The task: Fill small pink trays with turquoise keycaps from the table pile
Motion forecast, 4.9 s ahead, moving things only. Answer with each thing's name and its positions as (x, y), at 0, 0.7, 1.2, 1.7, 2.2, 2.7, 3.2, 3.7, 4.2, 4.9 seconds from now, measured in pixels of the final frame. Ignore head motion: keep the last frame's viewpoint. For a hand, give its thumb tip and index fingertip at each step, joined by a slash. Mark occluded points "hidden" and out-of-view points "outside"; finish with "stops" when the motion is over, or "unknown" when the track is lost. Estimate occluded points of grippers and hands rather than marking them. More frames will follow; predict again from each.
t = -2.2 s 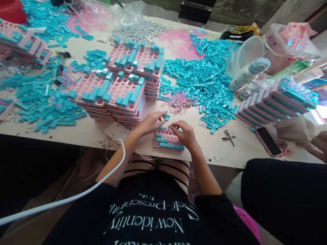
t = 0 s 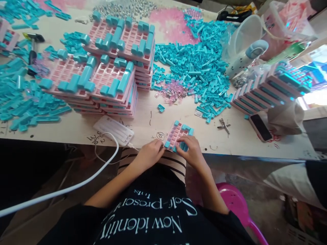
small pink tray with turquoise keycaps: (178, 137) (178, 137) (179, 137) (179, 137) (178, 138) (179, 139) (167, 140) (168, 140) (170, 148) (171, 148)
left hand: (165, 149)/(163, 148) (169, 145)/(175, 157) (173, 146)/(171, 158) (173, 146)/(170, 159) (172, 146)/(169, 158) (172, 145)/(178, 158) (161, 150)/(167, 166) (162, 152)/(167, 155) (162, 157)/(167, 161) (163, 148)/(168, 151)
right hand: (177, 145)/(176, 142) (174, 149)/(174, 146) (172, 149)/(172, 147) (174, 149)/(174, 150) (174, 149)/(173, 149) (178, 127)/(175, 126) (173, 100)/(171, 98) (177, 113)/(177, 110) (166, 132)/(164, 131) (166, 133)/(164, 135)

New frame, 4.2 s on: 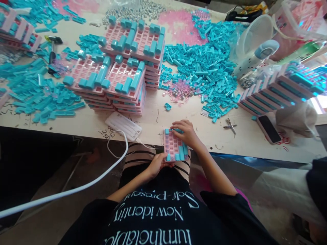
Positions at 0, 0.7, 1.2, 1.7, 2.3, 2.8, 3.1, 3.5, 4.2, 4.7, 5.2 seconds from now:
small pink tray with turquoise keycaps: (176, 145) (176, 145) (179, 149) (177, 143) (171, 137) (169, 135) (169, 137) (172, 140) stops
left hand: (168, 153)/(173, 158) (169, 145)/(174, 148) (174, 149)/(176, 149) (171, 130)/(172, 128) (162, 117)/(170, 122) (166, 120)/(166, 122) (167, 122)/(166, 125) (166, 124)/(169, 126) (166, 123)/(170, 126) unknown
right hand: (173, 130)/(171, 128) (172, 131)/(170, 132) (172, 133)/(172, 135) (172, 130)/(169, 129) (180, 104)/(179, 103) (179, 117)/(177, 111) (185, 120)/(183, 117) (176, 127)/(174, 122) (175, 126)/(173, 122) (185, 123)/(185, 122) (170, 128)/(170, 125)

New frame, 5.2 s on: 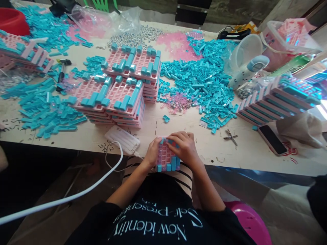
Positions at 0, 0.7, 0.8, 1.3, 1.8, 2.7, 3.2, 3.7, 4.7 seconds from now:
left hand: (162, 137)/(166, 140) (162, 138)/(166, 142) (162, 138)/(166, 142) (168, 142)/(167, 141) (168, 142)/(166, 143) (163, 141)/(167, 142) (162, 139)/(164, 142) (162, 139)/(165, 142) (166, 142)/(165, 145)
right hand: (168, 142)/(167, 138) (171, 142)/(171, 139) (173, 142)/(172, 139) (176, 139)/(175, 136) (185, 136)/(185, 135) (169, 143)/(167, 140) (189, 136)/(188, 133) (178, 140)/(177, 137) (167, 144)/(166, 143)

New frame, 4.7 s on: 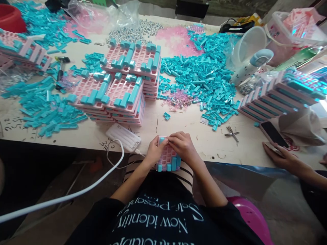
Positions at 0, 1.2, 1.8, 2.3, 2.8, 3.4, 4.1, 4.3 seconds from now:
small pink tray with turquoise keycaps: (169, 154) (170, 149) (165, 148) (163, 146) (164, 143) (165, 144) (167, 147) (167, 147)
left hand: (167, 139)/(166, 142) (166, 154)/(164, 143) (162, 140)/(161, 138) (157, 133)/(160, 134) (155, 131)/(160, 131) (157, 132)/(161, 133) (160, 133)/(164, 133) (160, 133)/(164, 132)
right hand: (169, 141)/(167, 140) (174, 153)/(174, 145) (181, 123)/(174, 129) (181, 108)/(183, 104) (177, 123)/(175, 122) (178, 125)/(177, 123) (167, 141)/(160, 132) (167, 140)/(161, 130)

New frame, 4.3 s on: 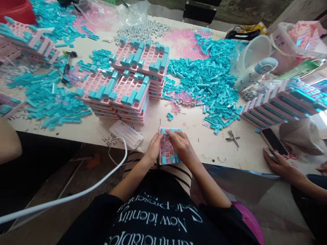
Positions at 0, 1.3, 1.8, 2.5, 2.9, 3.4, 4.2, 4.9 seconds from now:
small pink tray with turquoise keycaps: (170, 146) (171, 147) (169, 146) (166, 143) (164, 142) (163, 141) (170, 146) (175, 152)
left hand: (163, 133)/(167, 132) (164, 132)/(168, 132) (160, 133)/(164, 135) (156, 131)/(162, 133) (154, 129)/(161, 131) (154, 128)/(160, 129) (164, 132)/(168, 133) (178, 138)/(176, 134)
right hand: (170, 140)/(165, 130) (171, 134)/(169, 133) (187, 124)/(186, 122) (182, 125)/(180, 124) (175, 123)/(174, 122) (177, 135)/(174, 133) (170, 139)/(167, 134) (175, 139)/(173, 138)

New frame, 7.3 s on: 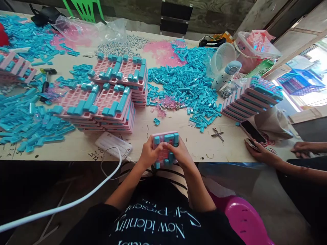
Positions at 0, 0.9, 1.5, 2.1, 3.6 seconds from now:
small pink tray with turquoise keycaps: (166, 148) (162, 149) (161, 149) (149, 151) (156, 156)
left hand: (162, 143)/(161, 141) (162, 145)/(159, 140) (161, 145)/(158, 140) (142, 141)/(143, 139) (145, 144)/(150, 146)
right hand: (164, 142)/(168, 139) (160, 144)/(167, 140) (161, 141)/(165, 139) (159, 115)/(158, 111) (160, 131)/(158, 125)

